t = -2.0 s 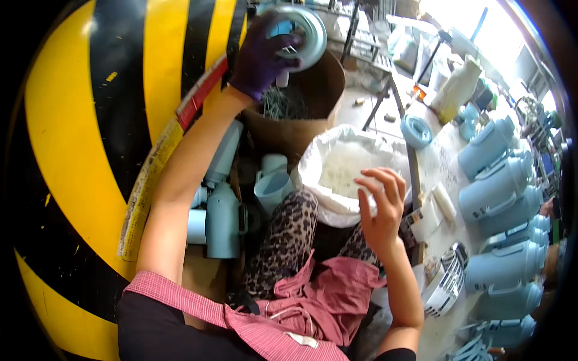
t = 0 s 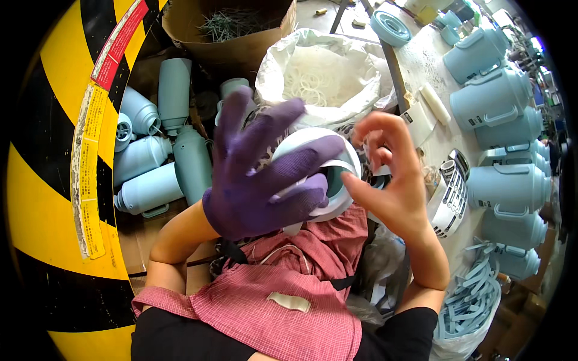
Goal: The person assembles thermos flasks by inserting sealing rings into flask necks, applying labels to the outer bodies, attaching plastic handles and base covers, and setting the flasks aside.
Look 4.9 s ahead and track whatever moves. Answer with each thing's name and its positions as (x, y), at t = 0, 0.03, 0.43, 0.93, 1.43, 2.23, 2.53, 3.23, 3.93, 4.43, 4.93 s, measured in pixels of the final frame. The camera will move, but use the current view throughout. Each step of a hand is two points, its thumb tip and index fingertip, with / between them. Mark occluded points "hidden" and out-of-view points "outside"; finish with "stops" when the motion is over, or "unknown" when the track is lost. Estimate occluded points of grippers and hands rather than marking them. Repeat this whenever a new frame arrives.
light blue thermos flask: (316, 173) (317, 173) (315, 176) (326, 169) (330, 170) (324, 170) (301, 131) (311, 172) stops
rectangular black and pink label: hidden hidden hidden hidden hidden hidden hidden hidden (405, 131) (366, 199) (308, 236)
strip of rectangular labels: (415, 122) (415, 122) (415, 122) (415, 122) (415, 122) (415, 122) (396, 134) (395, 133) (395, 133) (399, 129) (399, 129)
left hand: (324, 186)/(307, 181) (324, 187)/(304, 182) (326, 199)/(301, 176) (340, 203)/(315, 160) (338, 200)/(319, 167) (327, 209)/(316, 193) (260, 95)/(258, 78) (364, 82)/(360, 77) (403, 120)/(399, 120) (352, 71)/(365, 59) (297, 255)/(297, 218)
right hand: (346, 171)/(351, 130) (346, 166)/(352, 122) (345, 169)/(341, 155) (338, 197)/(338, 175) (345, 184)/(349, 184) (372, 174)/(359, 173) (406, 121)/(413, 116) (411, 120)/(413, 120) (411, 122)/(413, 120) (376, 199)/(382, 190) (317, 228)/(326, 213)

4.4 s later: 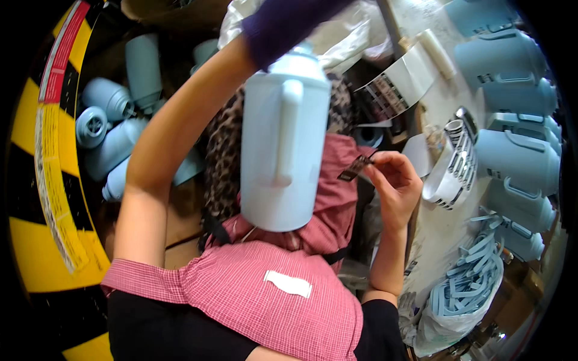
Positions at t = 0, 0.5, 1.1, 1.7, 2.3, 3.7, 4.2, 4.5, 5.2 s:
light blue thermos flask: (284, 140) (286, 143) (272, 148) (268, 149) (287, 128) stops
rectangular black and pink label: (355, 168) (289, 213) (292, 222) hidden hidden hidden hidden hidden hidden
narrow black label: hidden hidden hidden hidden (453, 183) (451, 177) (450, 180) (423, 163) (295, 108)
strip of narrow black labels: (453, 164) (453, 164) (453, 164) (451, 164) (451, 162) (450, 158) (448, 158) (453, 159) (446, 184)
left hand: (327, 13)/outside (279, 234)/(272, 196) (237, 231)/(238, 188) (293, 26)/(288, 17) (460, 172)/(456, 168) (449, 166)/(455, 156) (447, 165)/(454, 155) (457, 152)/(449, 130) (279, 91)/(269, 104)
right hand: (367, 168)/(375, 157) (298, 204)/(308, 185) (300, 175)/(301, 170) (465, 190)/(470, 184) (456, 182)/(468, 174) (457, 181)/(461, 181) (458, 180)/(461, 179) (430, 209)/(436, 211) (306, 111)/(314, 110)

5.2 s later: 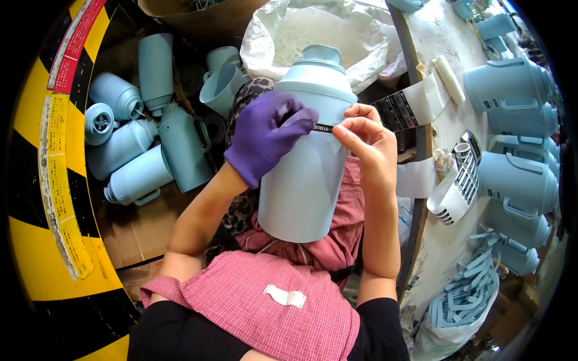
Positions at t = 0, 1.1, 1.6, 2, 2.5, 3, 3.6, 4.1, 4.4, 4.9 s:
light blue thermos flask: (305, 153) (303, 155) (278, 150) (264, 154) (290, 94) (254, 76) (302, 193) (312, 194) (307, 185) (358, 186)
narrow black label: (322, 128) (310, 106) (266, 95) (226, 107) (202, 86) (170, 135) (208, 220) (232, 238) (219, 229) (268, 236)
round light blue base cover: hidden hidden hidden hidden (322, 309) (351, 244) (414, 249) (413, 233) (409, 233) (420, 224)
left hand: (310, 111)/(297, 122) (323, 115)/(296, 59) (313, 54)/(322, 52) (275, 43)/(288, 43) (213, 69)/(219, 51) (151, 117)/(160, 100) (205, 165)/(199, 145) (162, 159)/(169, 133) (171, 155)/(175, 130) (178, 122)/(173, 66)
right hand: (333, 132)/(339, 132) (331, 111)/(352, 81) (336, 306)/(342, 304) (316, 297)/(332, 288) (325, 318)/(334, 307) (333, 271)/(345, 254) (366, 306)/(403, 280) (458, 230)/(453, 161) (391, 286)/(403, 227) (435, 239)/(433, 185)

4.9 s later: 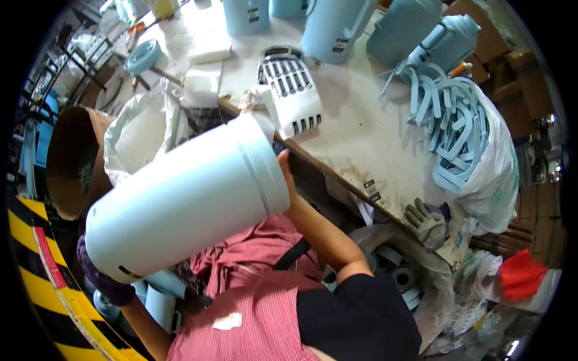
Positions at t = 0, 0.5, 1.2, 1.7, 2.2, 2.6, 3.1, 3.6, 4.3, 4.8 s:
light blue thermos flask: (181, 203) (163, 242) (166, 233) (143, 268) (149, 273) (208, 272) (222, 261) (200, 271) (224, 119) (392, 29)
narrow black label: (129, 272) hidden hidden hidden hidden hidden hidden hidden (174, 63) hidden
round light blue base cover: (264, 162) (233, 231) hidden hidden hidden hidden hidden hidden (228, 246) (336, 75)
light blue U-shaped carrying handle: hidden hidden (421, 52) (213, 96) (125, 145) (138, 197) (154, 185) (134, 199) (223, 194) (373, 37)
left hand: (96, 257)/(80, 240) (106, 255)/(98, 248) (180, 244)/(108, 185) (184, 296)/(92, 262) (181, 296)/(107, 287) (143, 281)/(137, 250) (162, 269)/(154, 258) (144, 307)/(123, 270) (154, 225)/(149, 209) (155, 256)/(154, 248)
right hand: (282, 155)/(244, 129) (436, 73)/(443, 71) (433, 92)/(422, 82) (263, 98)/(263, 75) (170, 154)/(162, 124) (185, 180)/(174, 158) (198, 202)/(190, 158) (193, 211)/(182, 175) (245, 121)/(236, 111) (412, 63)/(418, 55)

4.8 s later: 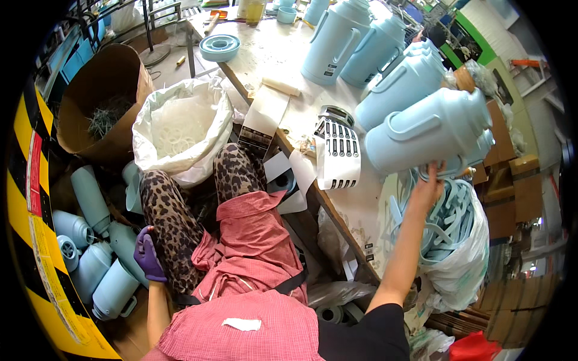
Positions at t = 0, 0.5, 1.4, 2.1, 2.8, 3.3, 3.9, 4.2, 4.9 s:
light blue thermos flask: (429, 131) (401, 92) (389, 94) stops
light blue thermos flask: (115, 291) (115, 291) (127, 311) (153, 229) (92, 236) (56, 124) (110, 202) (111, 220) (107, 228)
white sealing ring: hidden hidden hidden hidden hidden hidden (190, 132) (191, 156) (189, 214)
light blue U-shaped carrying handle: (411, 131) (393, 87) hidden (375, 90) stops
left hand: (146, 237)/(147, 228) (147, 272)/(143, 268) (164, 316)/(142, 328) (169, 269)/(169, 255) (170, 214)/(119, 129) (47, 138)/(36, 131) (188, 252)/(164, 234) (170, 243)/(143, 214) (190, 229)/(174, 218)
right hand: (434, 163)/(439, 158) (410, 113)/(406, 124) (250, 195)/(238, 197) (190, 145)/(177, 125) (157, 217)/(156, 179) (189, 127)/(188, 126) (194, 128)/(198, 126) (200, 155)/(206, 148) (192, 207)/(181, 193)

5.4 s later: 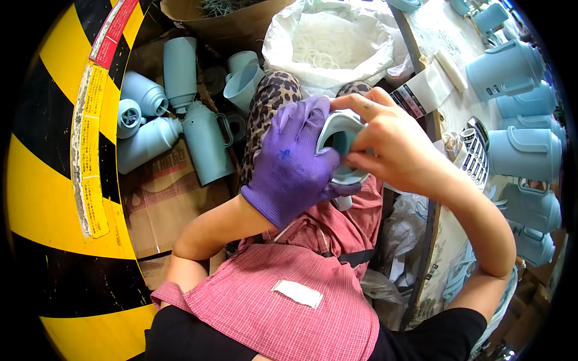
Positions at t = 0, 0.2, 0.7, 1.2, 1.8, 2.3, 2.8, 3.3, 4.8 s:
light blue thermos flask: (341, 149) (337, 147) (311, 144) (315, 142) (319, 138) (325, 137) (328, 136) (262, 160) (318, 128)
white sealing ring: (341, 147) (338, 142) (305, 142) hidden hidden hidden hidden hidden hidden
rectangular black and pink label: hidden hidden hidden (414, 99) (414, 104) (334, 205) (323, 199) hidden hidden
strip of narrow black labels: (474, 155) (474, 155) (474, 155) (474, 155) (474, 155) (474, 155) (474, 155) (474, 155) (469, 172)
left hand: (345, 170)/(328, 145) (350, 174)/(327, 144) (328, 186)/(305, 166) (330, 52)/(329, 60) (284, 78)/(286, 67) (320, 213)/(311, 175) (313, 210)/(324, 203) (214, 80)/(229, 57) (443, 197)/(444, 170)
right hand: (351, 160)/(352, 154) (344, 151)/(349, 149) (414, 133)/(403, 124) (421, 115)/(428, 110) (421, 118)/(423, 117) (346, 200)/(349, 186) (340, 174)/(356, 158) (344, 88)/(335, 83) (469, 199)/(480, 190)

